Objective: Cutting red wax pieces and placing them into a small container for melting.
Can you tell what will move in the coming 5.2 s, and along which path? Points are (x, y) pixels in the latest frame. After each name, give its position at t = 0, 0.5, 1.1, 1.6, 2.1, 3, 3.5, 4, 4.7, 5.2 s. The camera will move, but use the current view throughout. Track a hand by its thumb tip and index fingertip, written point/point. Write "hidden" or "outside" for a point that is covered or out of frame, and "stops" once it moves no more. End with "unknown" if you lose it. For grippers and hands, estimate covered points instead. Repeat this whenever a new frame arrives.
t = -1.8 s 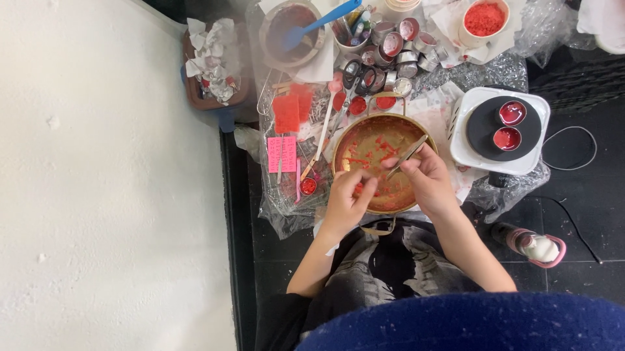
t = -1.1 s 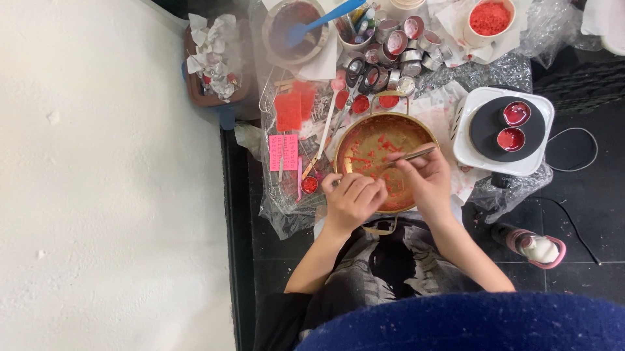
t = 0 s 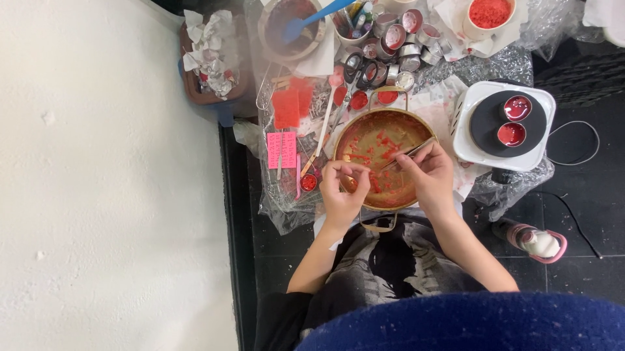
metal tweezers: (406, 154) (403, 160) (401, 161) (410, 152) (487, 152) (538, 149) (532, 149) (498, 161) (420, 166) (424, 163)
tealight tin for melted red wax: (512, 135) (512, 135) (512, 135) (512, 135) (512, 135) (512, 135) (507, 138) (468, 146) (390, 159) (393, 156)
left hand: (366, 174)/(352, 171) (381, 177)/(361, 168) (379, 182)/(357, 176) (374, 178)/(367, 171) (368, 174)/(370, 168) (374, 177)/(366, 157) (373, 178)/(367, 158) (372, 177)/(365, 158) (351, 170)/(341, 152) (345, 169)/(335, 149)
right hand: (402, 158)/(416, 161) (395, 166)/(411, 167) (394, 168)/(415, 172) (405, 155)/(424, 158) (477, 158)/(487, 146) (520, 149)/(539, 146) (516, 149)/(534, 148) (487, 158)/(501, 155) (417, 167)/(430, 166) (423, 162)/(433, 163)

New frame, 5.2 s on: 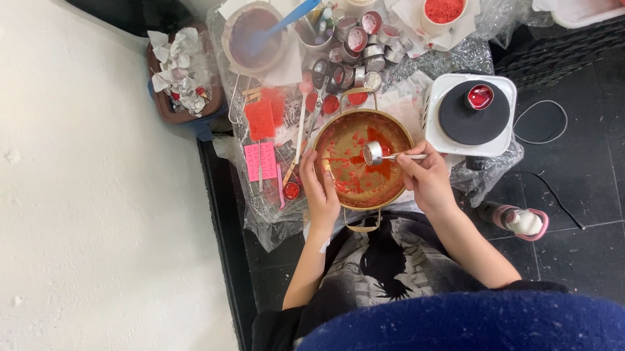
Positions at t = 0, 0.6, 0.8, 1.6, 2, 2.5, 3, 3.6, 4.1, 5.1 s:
metal tweezers: (403, 157) (408, 152) (409, 152) (405, 156) (415, 92) (417, 70) (509, 99) (506, 103) (505, 104) (492, 117)
tealight tin for melted red wax: (373, 153) (380, 147) (381, 146) (376, 151) (395, 81) (398, 76) stops
right hand: (403, 156)/(412, 156) (411, 151)/(418, 150) (411, 151)/(418, 150) (406, 154)/(415, 155) (404, 90)/(419, 92) (405, 79)/(420, 69) (505, 105)/(528, 93) (501, 108)/(523, 107) (499, 107)/(520, 107) (489, 116)/(509, 124)

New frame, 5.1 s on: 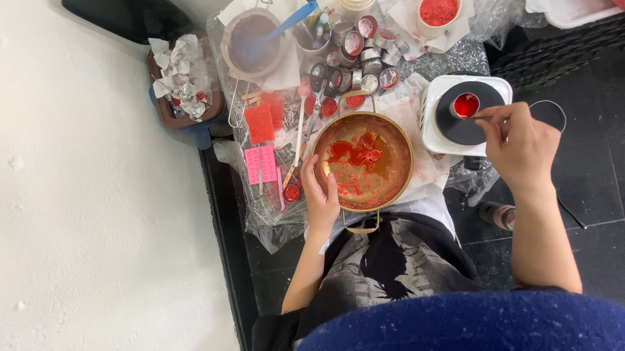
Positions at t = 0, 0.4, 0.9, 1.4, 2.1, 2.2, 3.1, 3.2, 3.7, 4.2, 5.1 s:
metal tweezers: (485, 118) (417, 157) (393, 165) (405, 164) (412, 160) (411, 160) (404, 98) (405, 93) (380, 56) (371, 59) (371, 139)
tealight tin for melted red wax: (466, 105) (399, 145) (366, 164) (377, 162) (390, 156) (390, 157) (386, 88) (388, 83) (366, 54) (357, 58) (355, 57)
left hand: (331, 173)/(316, 156) (332, 173)/(317, 156) (331, 173)/(316, 155) (331, 173)/(316, 155) (321, 173)/(316, 155) (321, 173)/(316, 155) (327, 178)/(319, 160) (327, 179)/(319, 161) (330, 177)/(321, 160) (332, 177)/(320, 160) (299, 193)/(286, 179)
right hand: (482, 118)/(502, 125) (417, 155)/(426, 153) (394, 165)/(410, 162) (409, 163)/(423, 162) (420, 163)/(428, 160) (421, 162)/(428, 160) (395, 99)/(405, 103) (396, 93)/(407, 97) (376, 55)/(383, 48) (364, 61)/(370, 50) (374, 144)/(378, 133)

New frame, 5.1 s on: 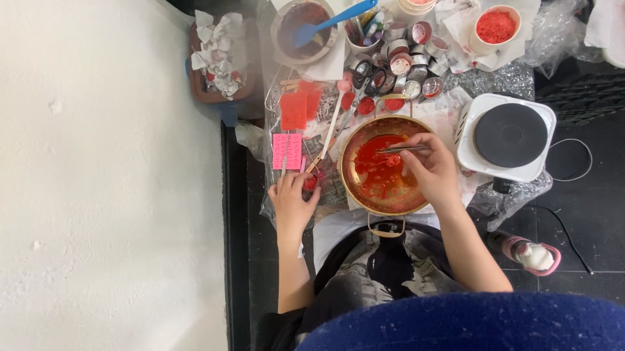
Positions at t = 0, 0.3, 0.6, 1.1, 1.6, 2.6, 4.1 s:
metal tweezers: (402, 149) (404, 155) (401, 164) (402, 167) (404, 164) (448, 176) hidden
tealight tin with red wax bits: (310, 182) (310, 183) (321, 185) (325, 188) stops
tealight tin with solid red wax: (348, 100) (348, 100) (348, 100) (351, 105) (338, 117) (399, 168) (532, 141)
left hand: (320, 191)/(309, 175) (319, 190)/(305, 171) (329, 191)/(318, 172) (347, 120)/(349, 93) (345, 130)/(337, 111) (399, 184)/(395, 152) (365, 150)/(365, 140)
right hand: (405, 154)/(411, 144) (407, 160)/(413, 149) (406, 165)/(410, 159) (406, 176)/(412, 169) (411, 171)/(402, 165) (414, 181)/(438, 177) (523, 156)/(543, 144)

